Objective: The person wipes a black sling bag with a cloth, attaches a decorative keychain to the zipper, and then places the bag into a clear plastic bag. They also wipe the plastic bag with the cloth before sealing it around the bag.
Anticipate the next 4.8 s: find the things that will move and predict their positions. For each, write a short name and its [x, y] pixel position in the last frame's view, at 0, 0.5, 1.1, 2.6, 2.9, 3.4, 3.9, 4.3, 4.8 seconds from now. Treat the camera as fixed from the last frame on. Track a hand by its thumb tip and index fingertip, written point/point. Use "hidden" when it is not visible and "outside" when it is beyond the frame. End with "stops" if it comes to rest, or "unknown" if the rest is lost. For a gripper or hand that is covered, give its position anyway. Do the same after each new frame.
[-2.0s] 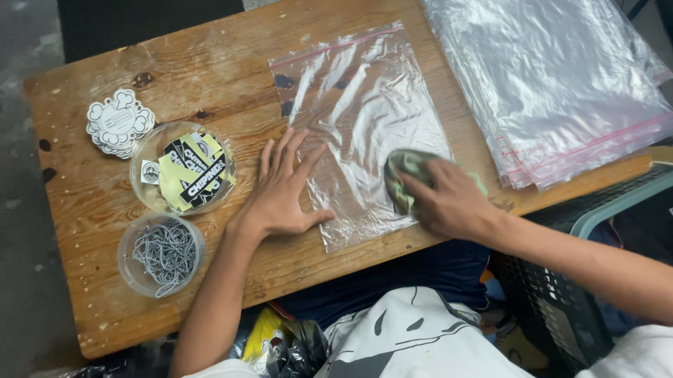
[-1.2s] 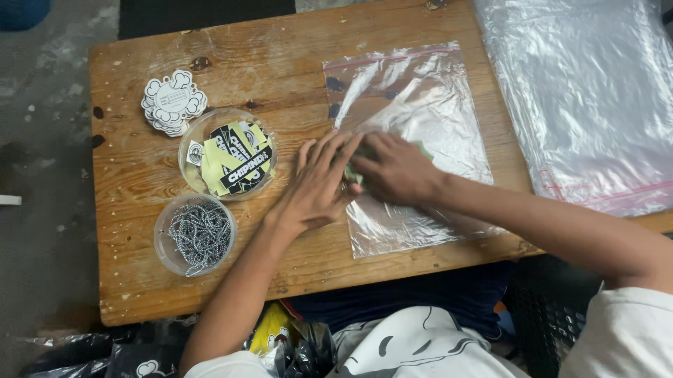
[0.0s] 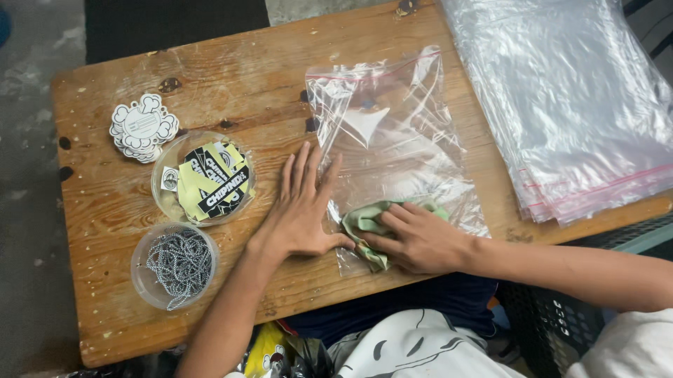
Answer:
green camouflage cloth: [376, 225] [431, 69] [419, 192] [580, 93] [578, 100] stops
clear plastic zip bag: [391, 160] [389, 164] [378, 161] [377, 150] [365, 108] [372, 123] [368, 130] [365, 127] [366, 140]
left hand: [355, 258]/[339, 158] [359, 256]/[348, 167] [358, 255]/[345, 158] [385, 207]/[389, 204] [342, 111]/[355, 123] [383, 247]/[372, 227] [397, 226]/[380, 213] [337, 235]/[332, 221] [510, 265]/[502, 235]
right hand: [380, 251]/[362, 237] [434, 93]/[424, 65] [429, 219]/[409, 190] [556, 151]/[574, 91] [490, 181]/[470, 188] [426, 144]/[426, 149] [422, 202]/[423, 195] [458, 192]/[458, 173] [620, 259]/[610, 232]

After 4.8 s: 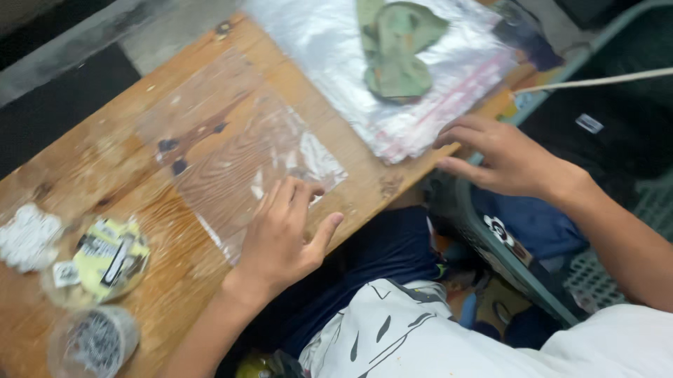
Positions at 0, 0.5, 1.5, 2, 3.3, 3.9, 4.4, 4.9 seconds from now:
clear plastic zip bag: [242, 158] [226, 153] [226, 153] [226, 153] [226, 149] [214, 142] [227, 143] [220, 141]
black sling bag with bear tag: [515, 252] [549, 268] [554, 244] [567, 173] [382, 219] [366, 220] [277, 176] [254, 169]
left hand: [338, 217]/[322, 195] [514, 222]/[504, 206] [549, 194]/[542, 189] [536, 99]/[532, 108] [259, 216]/[258, 221] [249, 190]/[249, 199] [260, 193]/[262, 197] [267, 289]/[224, 210]
right hand: [442, 167]/[433, 147] [560, 243]/[574, 241] [548, 253]/[545, 253] [592, 179]/[534, 118] [405, 204]/[390, 189] [378, 200]/[372, 188] [276, 154]/[292, 146] [261, 148]/[271, 151]

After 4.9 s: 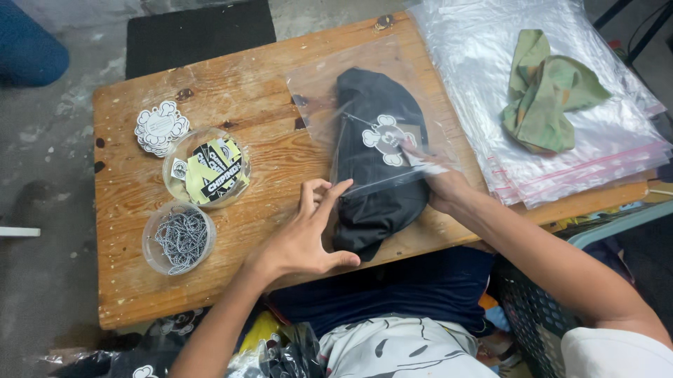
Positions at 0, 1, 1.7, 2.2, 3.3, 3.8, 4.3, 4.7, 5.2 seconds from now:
clear plastic zip bag: [370, 121] [363, 117] [359, 118] [357, 118] [347, 122] [343, 122] [343, 122] [343, 122] [353, 117]
black sling bag with bear tag: [379, 158] [373, 125] [367, 121] [365, 120] stops
black rectangular logo sticker: [222, 180] [222, 180] [222, 180] [222, 180] [222, 180] [214, 175] [203, 170] [352, 170] [390, 216]
left hand: [363, 267]/[349, 182] [354, 194]/[330, 184] [346, 212]/[339, 192] [338, 205]/[336, 203] [326, 226]/[310, 220] [180, 186]/[183, 188] [188, 171]/[188, 169] [341, 162]/[343, 162] [350, 192]/[355, 191]
right hand: [395, 141]/[393, 148] [362, 202]/[390, 160] [396, 192]/[400, 187] [389, 195]/[373, 170] [361, 239]/[361, 234] [238, 178]/[228, 166] [216, 174]/[220, 167] [378, 175]/[366, 172] [415, 259]/[409, 222]

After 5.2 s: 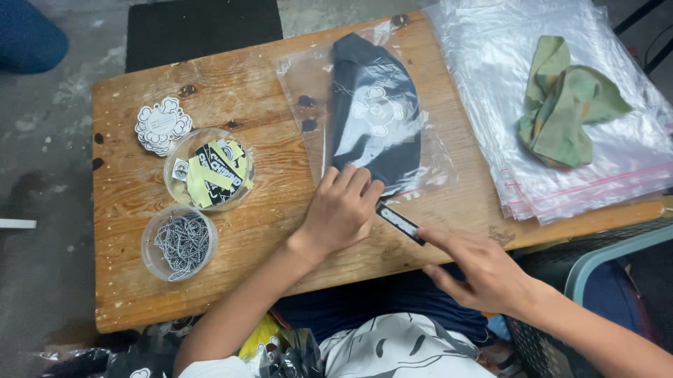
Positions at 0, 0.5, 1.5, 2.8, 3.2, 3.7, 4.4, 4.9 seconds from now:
black sling bag with bear tag: [374, 116] [374, 115] [372, 127] [384, 116] [382, 117] [381, 125] [390, 125] [390, 124]
black rectangular logo sticker: [401, 224] [389, 161] [371, 139] [383, 126] [383, 128] [382, 135] [389, 137] [390, 136]
left hand: [361, 198]/[366, 198] [372, 208]/[364, 178] [360, 212]/[336, 186] [355, 203]/[340, 194] [351, 202]/[337, 197] [350, 211]/[339, 207] [352, 209]/[340, 207] [355, 208]/[344, 208]
right hand: [427, 270]/[422, 233] [375, 189]/[376, 137] [453, 179]/[467, 187] [467, 195]/[467, 187] [454, 188]/[456, 187] [452, 191]/[458, 187] [441, 196]/[449, 198] [437, 196]/[450, 197]

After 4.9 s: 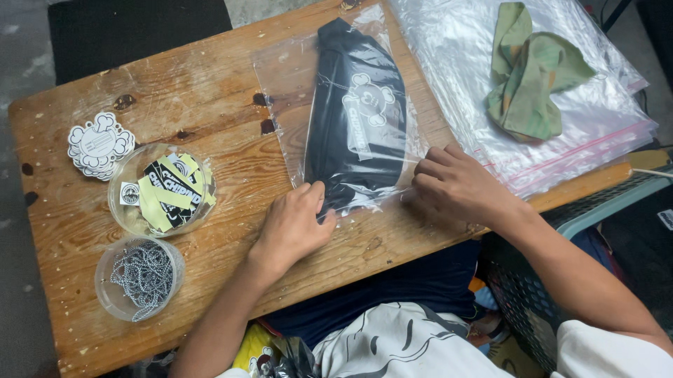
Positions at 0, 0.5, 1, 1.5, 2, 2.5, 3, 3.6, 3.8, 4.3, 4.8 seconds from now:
left hand: [330, 212]/[318, 214] [333, 213]/[319, 214] [334, 213]/[321, 214] [336, 214]/[321, 215] [338, 215]/[321, 215] stops
right hand: [414, 188]/[427, 188] [410, 189]/[423, 188] [411, 192]/[420, 185] [404, 194]/[414, 189] [399, 198]/[408, 192] [398, 197]/[406, 194] [393, 199]/[404, 198] [386, 205]/[396, 199] [383, 206]/[393, 196] stops

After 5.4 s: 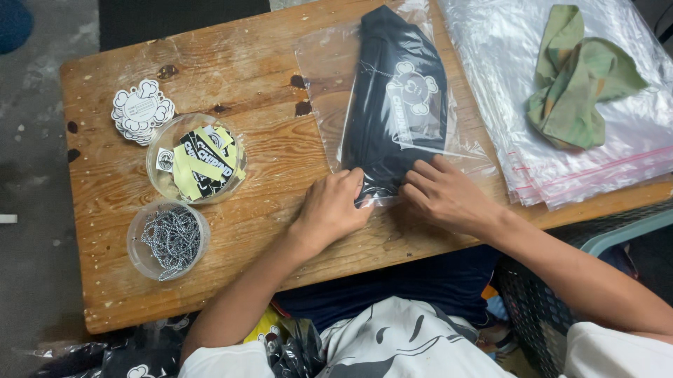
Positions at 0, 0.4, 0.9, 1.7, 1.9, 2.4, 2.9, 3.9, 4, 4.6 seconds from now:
left hand: [369, 200]/[352, 197] [370, 199]/[353, 197] [366, 199]/[353, 199] [361, 204]/[353, 199] [363, 207]/[354, 199] [360, 206]/[354, 199] [359, 217]/[354, 201] [352, 218]/[355, 200] [352, 217]/[356, 200] [351, 225]/[354, 205]
right hand: [406, 197]/[414, 194] [394, 197]/[407, 193] [389, 200]/[401, 193] [380, 206]/[396, 199] [377, 205]/[392, 199] [368, 206]/[386, 202] [364, 209]/[383, 202] [359, 214]/[377, 204] [356, 213]/[375, 205] [401, 146]/[416, 115]

